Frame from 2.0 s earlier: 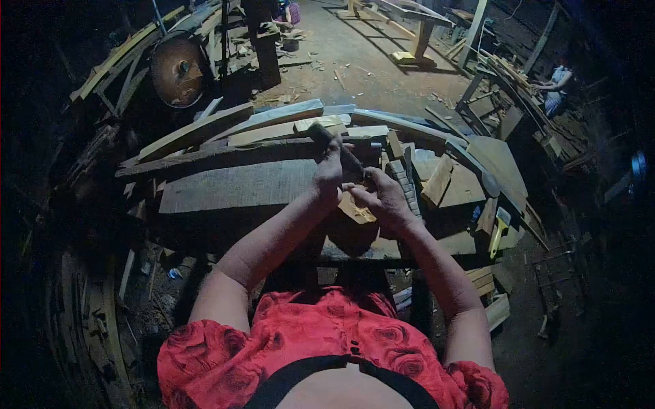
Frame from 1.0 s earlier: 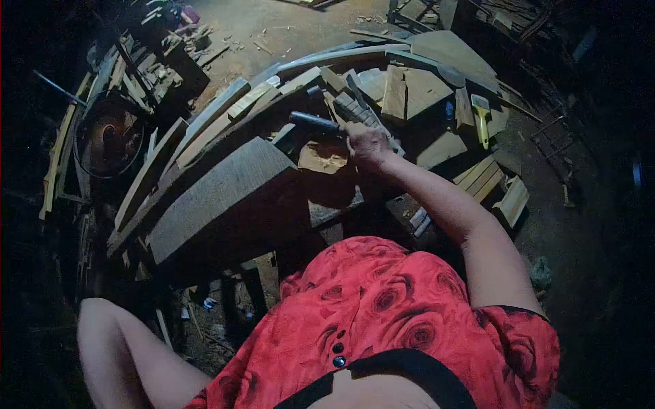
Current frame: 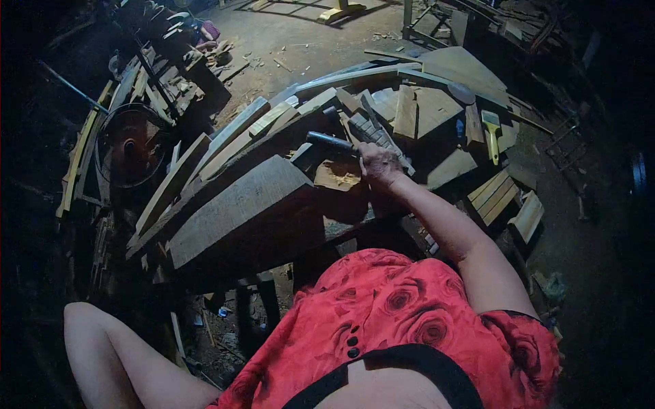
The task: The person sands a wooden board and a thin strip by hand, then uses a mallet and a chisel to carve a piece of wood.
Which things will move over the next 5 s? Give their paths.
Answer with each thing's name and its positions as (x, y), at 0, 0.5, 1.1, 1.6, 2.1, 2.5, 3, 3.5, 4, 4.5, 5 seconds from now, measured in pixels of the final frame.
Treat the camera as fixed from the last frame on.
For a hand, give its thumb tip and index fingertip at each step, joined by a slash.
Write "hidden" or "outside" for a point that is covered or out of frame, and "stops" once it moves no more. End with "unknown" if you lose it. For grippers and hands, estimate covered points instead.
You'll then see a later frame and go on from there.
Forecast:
chisel with a dark round handle: (348, 146) (349, 148) (347, 147) (306, 138) (354, 93) (310, 127) (309, 138) (315, 132) (312, 127) (311, 127) (288, 144)
flat wooden mallet stick: (377, 136) (377, 136) (377, 136) (377, 136) (377, 136) (377, 136) (376, 138) (376, 9) (349, 5) (318, 91) (353, 99)
left hand: (191, 360)/(247, 368) (185, 325)/(228, 326) (180, 323)/(205, 316) (285, 118)/(304, 110) (368, 75)/(367, 83) (321, 97)/(317, 101) (326, 118)/(318, 116) (333, 115)/(317, 106) (327, 111)/(311, 105) (331, 113)/(311, 102) (303, 122)/(299, 122)
right hand: (363, 158)/(364, 151) (364, 158)/(363, 150) (361, 157)/(364, 150) (326, 149)/(327, 150) (371, 118)/(364, 95) (385, 171)/(388, 138) (389, 159)/(395, 144) (409, 53)/(397, 36) (356, 74)/(365, 51) (373, 103)/(361, 76) (360, 148)/(363, 133)

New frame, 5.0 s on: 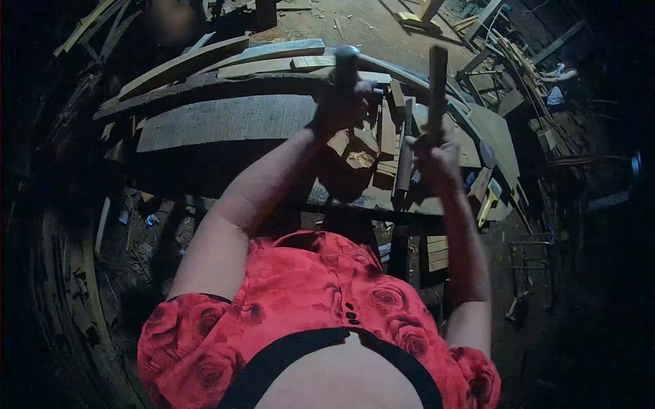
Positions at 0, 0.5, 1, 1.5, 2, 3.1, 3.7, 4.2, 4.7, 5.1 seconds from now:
chisel with a dark round handle: (343, 94) (326, 91) (362, 95) (361, 98) (382, 101) (388, 101) (324, 92) (354, 105) (355, 97) (354, 99)
flat wooden mallet stick: (436, 100) (389, 140) (391, 137) (393, 134) (497, 89) (441, 81) (394, 140) (398, 147) (398, 152) (398, 153)
left hand: (372, 85)/(366, 83) (348, 69)/(345, 79) (395, 84)/(384, 84) (392, 101)/(384, 86) (409, 100)/(403, 84) (414, 105)/(409, 81) (338, 58)/(336, 69) (361, 75)/(359, 82) (384, 84)/(374, 82) (378, 90)/(368, 87)
right hand: (409, 141)/(416, 130) (367, 164)/(376, 162) (366, 165)/(376, 162) (372, 163)/(380, 156) (466, 127)/(479, 117) (462, 124)/(464, 95) (361, 162)/(373, 155) (358, 166)/(372, 162) (363, 173)/(371, 167) (363, 174)/(371, 164)

